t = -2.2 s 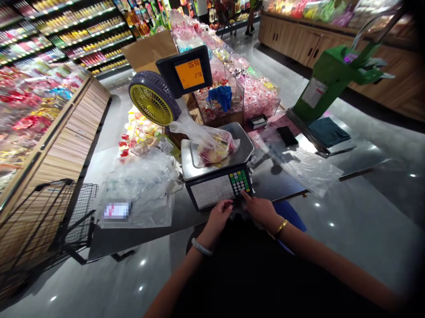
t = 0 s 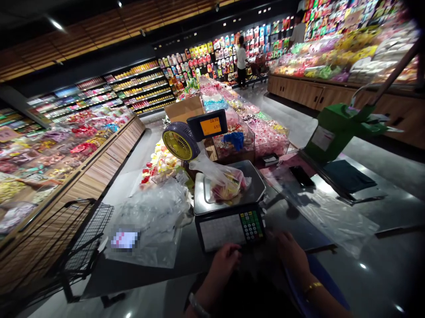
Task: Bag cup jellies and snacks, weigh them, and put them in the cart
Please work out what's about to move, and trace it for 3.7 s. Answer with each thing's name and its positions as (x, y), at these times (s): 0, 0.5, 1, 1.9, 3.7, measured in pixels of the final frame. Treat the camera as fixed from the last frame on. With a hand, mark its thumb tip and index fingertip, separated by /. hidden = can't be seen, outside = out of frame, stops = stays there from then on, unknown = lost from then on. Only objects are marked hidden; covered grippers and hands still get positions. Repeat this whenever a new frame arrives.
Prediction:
plastic bag of yellow and pink snacks: (226, 184) (224, 187) (222, 191) (215, 251) outside
small white price label: hidden (278, 231) (277, 212) (249, 223) outside
right hand: (277, 238)/(274, 238) (281, 236)/(280, 232) (279, 210)/(280, 208) (246, 224)/(252, 214) outside

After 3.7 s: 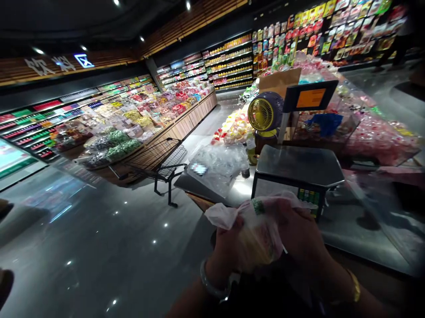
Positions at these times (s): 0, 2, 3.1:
plastic bag of yellow and pink snacks: (258, 234) (172, 256) (177, 178)
left hand: (239, 215)/(241, 211) (166, 226)/(167, 225) (169, 168)/(171, 165)
right hand: (275, 202)/(271, 205) (165, 231)/(171, 232) (168, 166)/(170, 168)

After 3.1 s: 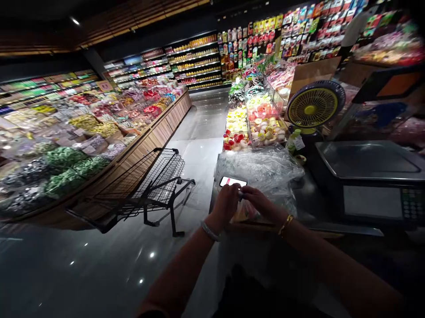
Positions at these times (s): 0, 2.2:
plastic bag of yellow and pink snacks: (244, 209) (148, 153)
left hand: (238, 197)/(243, 192) (142, 148)/(139, 150)
right hand: (240, 196)/(239, 197) (200, 176)/(202, 183)

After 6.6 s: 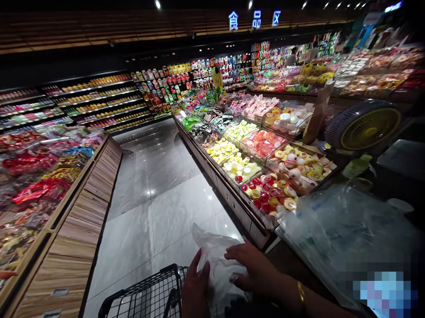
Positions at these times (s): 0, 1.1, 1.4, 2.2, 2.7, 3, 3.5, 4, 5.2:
clear plastic bag: (219, 263) (228, 179) (227, 172) (223, 146) (230, 149) (234, 144) (238, 136) (238, 141) (236, 140)
dark red jelly cup: hidden hidden hidden (240, 169) (231, 152) (237, 154) (237, 137) (237, 142) (234, 141)
left hand: (208, 261)/(201, 249) (217, 169)/(213, 169) (223, 165)/(224, 165) (218, 138)/(219, 143) (229, 137)/(229, 143) (232, 135)/(233, 141) (236, 130)/(234, 135) (234, 135)/(236, 137) (232, 135)/(234, 138)
right hand: (231, 291)/(223, 262) (238, 174)/(238, 176) (240, 167)/(240, 170) (239, 169)/(240, 168) (229, 155)/(230, 150) (237, 156)/(238, 151) (253, 139)/(256, 137) (248, 134)/(250, 132) (254, 134)/(254, 132)

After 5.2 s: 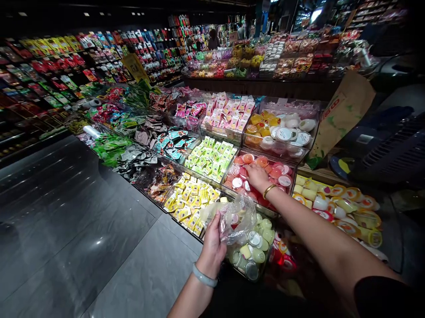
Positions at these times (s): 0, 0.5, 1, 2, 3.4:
orange-pink jelly cup: (244, 172) (243, 187) (238, 221) hidden hidden
orange-pink jelly cup: hidden hidden hidden (259, 193) (250, 207)
right hand: (247, 174)/(244, 167) (244, 194)/(244, 188) (242, 228)/(237, 216) (262, 188)/(259, 192) (252, 214)/(252, 208)

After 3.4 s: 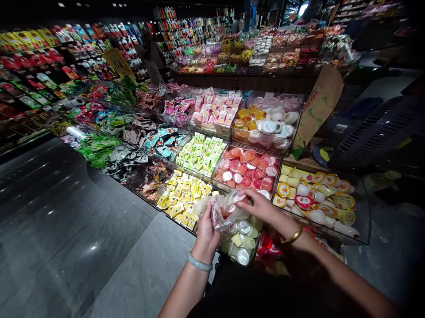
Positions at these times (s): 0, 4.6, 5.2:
clear plastic bag: (226, 211) (270, 225) (268, 221)
red jelly cup with printed lid: hidden (294, 240) (258, 228)
left hand: (212, 200)/(217, 196) (262, 198)/(262, 201) (266, 196)/(268, 200)
right hand: (239, 203)/(240, 198) (300, 240)/(293, 239) (264, 226)/(257, 224)

